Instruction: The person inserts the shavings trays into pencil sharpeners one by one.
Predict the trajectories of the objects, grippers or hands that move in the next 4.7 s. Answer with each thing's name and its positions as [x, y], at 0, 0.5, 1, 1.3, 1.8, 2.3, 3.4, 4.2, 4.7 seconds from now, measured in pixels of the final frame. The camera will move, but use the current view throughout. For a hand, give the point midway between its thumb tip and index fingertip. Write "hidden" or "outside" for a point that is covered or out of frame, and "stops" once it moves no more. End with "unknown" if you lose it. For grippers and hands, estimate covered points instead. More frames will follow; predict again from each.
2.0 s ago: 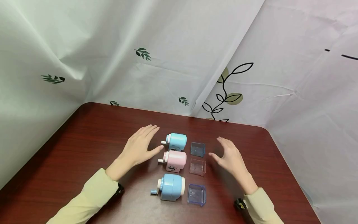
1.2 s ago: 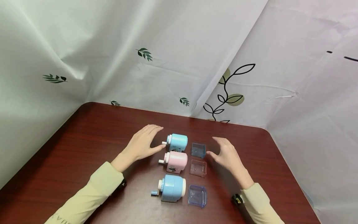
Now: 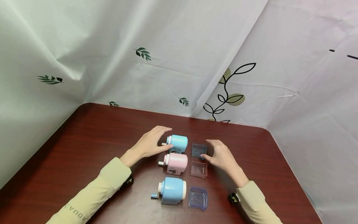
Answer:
left hand: [169, 139] [172, 140] [173, 141] [174, 141] [176, 142] stops

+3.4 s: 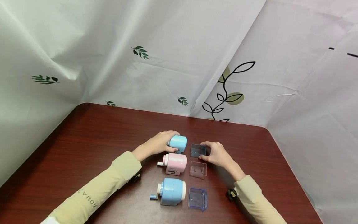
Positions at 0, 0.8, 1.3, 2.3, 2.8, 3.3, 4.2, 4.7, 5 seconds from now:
dark blue-grey transparent shavings tray: [198, 151] [198, 151] [196, 150] [192, 149] [191, 149] [189, 148] stops
right hand: [198, 153] [198, 153] [195, 151] [191, 151] [189, 151] [187, 150] stops

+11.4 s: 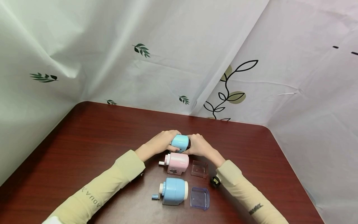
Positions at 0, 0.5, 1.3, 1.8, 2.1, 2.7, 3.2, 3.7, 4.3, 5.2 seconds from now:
left hand: [177, 144] [178, 144] [179, 137] [180, 139] [182, 145] [183, 149] [181, 155] [180, 159] [180, 160] [182, 163]
right hand: [180, 150] [180, 149] [188, 144] [192, 143] [193, 146] [195, 152] [198, 158] [198, 161] [199, 166] [198, 171]

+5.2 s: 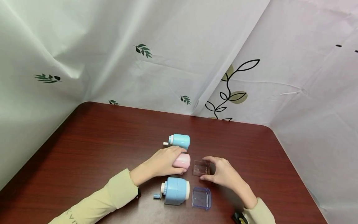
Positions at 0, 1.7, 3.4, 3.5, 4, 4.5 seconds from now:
pink transparent shavings tray: [201, 169] [200, 169] [194, 168] stops
right hand: [200, 171] [200, 172] [194, 170] [194, 170] [193, 171] [191, 170]

